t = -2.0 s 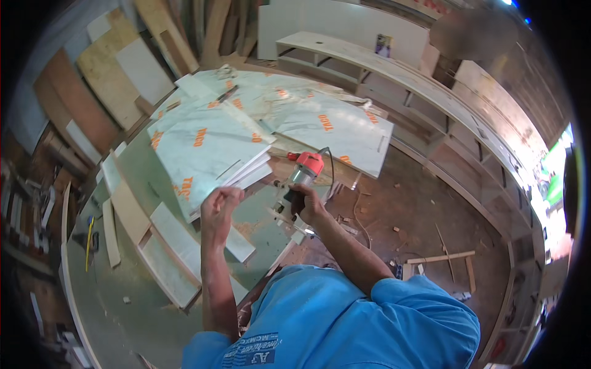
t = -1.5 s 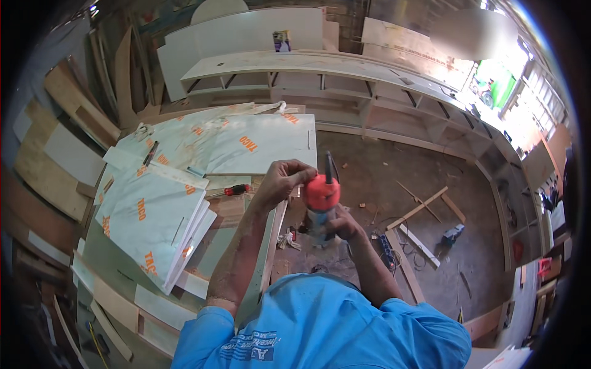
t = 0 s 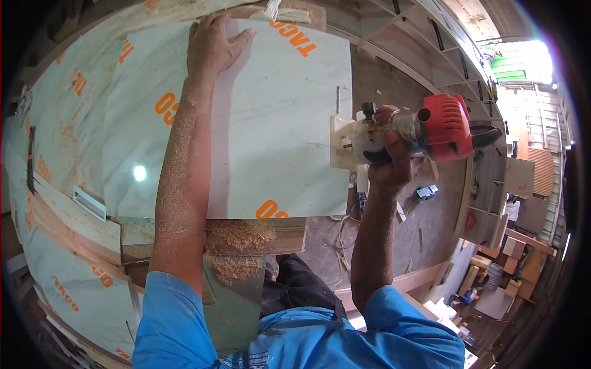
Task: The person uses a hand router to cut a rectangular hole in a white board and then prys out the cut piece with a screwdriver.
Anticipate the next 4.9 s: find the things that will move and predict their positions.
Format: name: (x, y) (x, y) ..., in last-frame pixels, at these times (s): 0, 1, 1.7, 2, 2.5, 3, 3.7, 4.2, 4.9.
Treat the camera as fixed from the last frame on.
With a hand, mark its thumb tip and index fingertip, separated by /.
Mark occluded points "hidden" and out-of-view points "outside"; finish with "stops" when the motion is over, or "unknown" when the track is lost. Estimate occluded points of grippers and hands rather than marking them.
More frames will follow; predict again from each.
red and silver hand router: (408, 135) (378, 119) (380, 122) (380, 122) (375, 121) (372, 99) (369, 60) (367, 54) (364, 50)
right hand: (387, 135)/(395, 112) (354, 128)/(373, 91) (360, 130)/(375, 93) (358, 131)/(374, 94) (352, 129)/(373, 94) (354, 104)/(368, 75) (351, 58)/(364, 43) (350, 54)/(364, 38) (345, 50)/(363, 38)

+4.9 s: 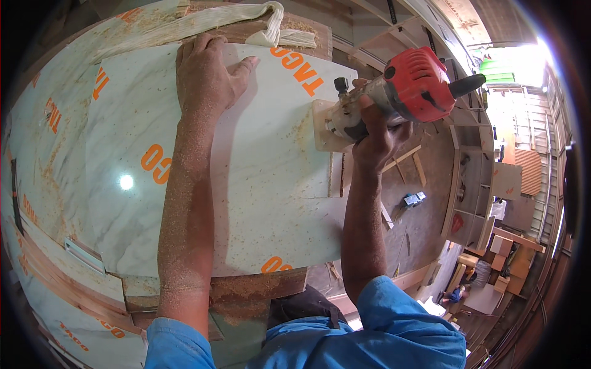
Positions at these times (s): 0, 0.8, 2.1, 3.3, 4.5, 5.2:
red and silver hand router: (384, 100) (386, 143) (386, 111) (386, 185) (386, 198) (382, 204)
left hand: (250, 58)/(222, 38) (250, 51)/(223, 38) (250, 54)/(228, 39) (252, 51)/(230, 36) (252, 52)/(240, 36) (248, 51)/(219, 37)
right hand: (364, 101)/(382, 82) (368, 144)/(379, 124) (371, 103)/(373, 96) (365, 185)/(384, 154) (368, 203)/(388, 159) (367, 208)/(388, 168)

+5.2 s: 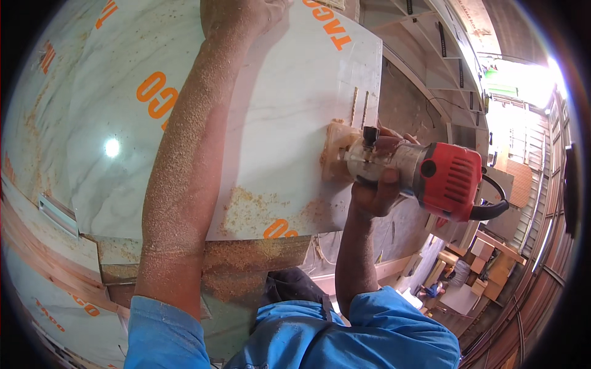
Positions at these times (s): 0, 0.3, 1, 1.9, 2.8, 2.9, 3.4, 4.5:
red and silver hand router: (406, 169) (414, 149) (418, 83) (418, 92) (411, 163) (409, 171) (412, 148) (417, 84)
right hand: (394, 169)/(411, 134) (392, 149)/(414, 117) (402, 74)/(407, 68) (402, 82)/(404, 74) (392, 169)/(401, 133) (392, 178)/(405, 135) (397, 149)/(401, 118) (409, 71)/(406, 67)

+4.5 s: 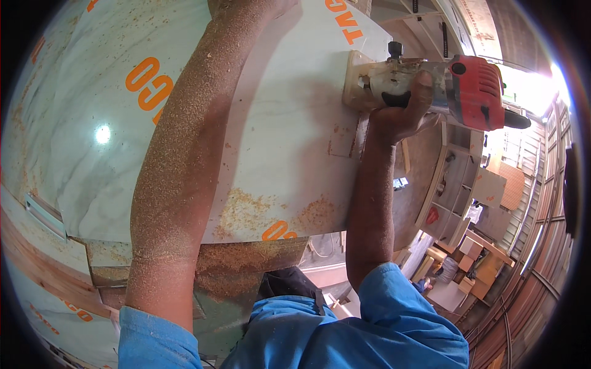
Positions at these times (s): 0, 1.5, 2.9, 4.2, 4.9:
left hand: outside (360, 98)/(368, 41) (346, 101)/(367, 57) (344, 102)/(356, 55) (343, 100)/(353, 51)
right hand: (423, 74)/(418, 69) (432, 81)/(433, 71) (419, 70)/(431, 64) (411, 66)/(424, 63) (414, 62)/(426, 61)

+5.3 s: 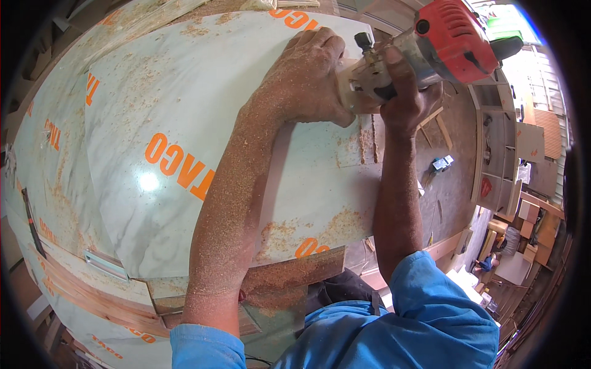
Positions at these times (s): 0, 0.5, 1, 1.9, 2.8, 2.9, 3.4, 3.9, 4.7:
red and silver hand router: (418, 57) (421, 63) (426, 66) (426, 73) (421, 72) (421, 72) (421, 69) (418, 71) (428, 72)
left hand: (342, 111)/(335, 56) (350, 118)/(343, 57) (352, 114)/(348, 56) (361, 114)/(347, 55) (347, 112)/(342, 51) (347, 113)/(342, 52) (356, 114)/(334, 43) (360, 111)/(335, 35) (357, 118)/(347, 53)
right hand: (384, 53)/(395, 44) (392, 60)/(399, 47) (400, 62)/(403, 48) (403, 72)/(418, 59) (403, 62)/(409, 51) (402, 62)/(409, 51) (402, 61)/(405, 49) (408, 50)/(395, 45) (424, 64)/(415, 55)

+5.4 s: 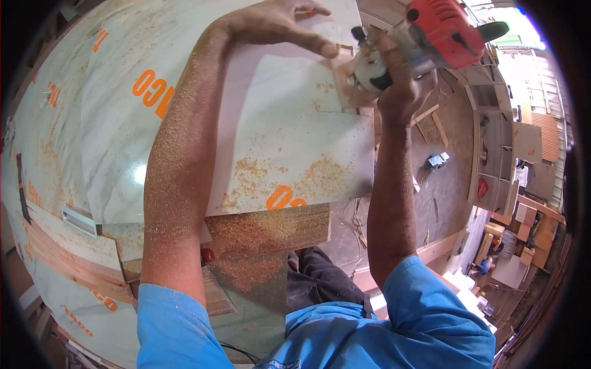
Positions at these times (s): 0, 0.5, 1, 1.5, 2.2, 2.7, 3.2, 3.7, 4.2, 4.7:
red and silver hand router: (410, 53) (413, 83) (414, 86) (414, 83) (411, 77) (409, 77) (411, 78) (411, 78) (413, 83) (415, 84)
left hand: (327, 57)/(318, 11) (341, 147)/(333, 63) (343, 137)/(335, 70) (340, 138)/(333, 71) (343, 135)/(337, 81) (340, 133)/(332, 84) (337, 133)/(332, 80) (336, 133)/(332, 79) (343, 136)/(332, 70) (342, 145)/(343, 79)
right hand: (376, 44)/(394, 35) (385, 74)/(406, 60) (376, 84)/(396, 72) (377, 79)/(394, 71) (370, 80)/(389, 67) (370, 82)/(387, 62) (370, 80)/(383, 64) (367, 77)/(383, 68) (376, 86)/(389, 64) (380, 85)/(398, 67)

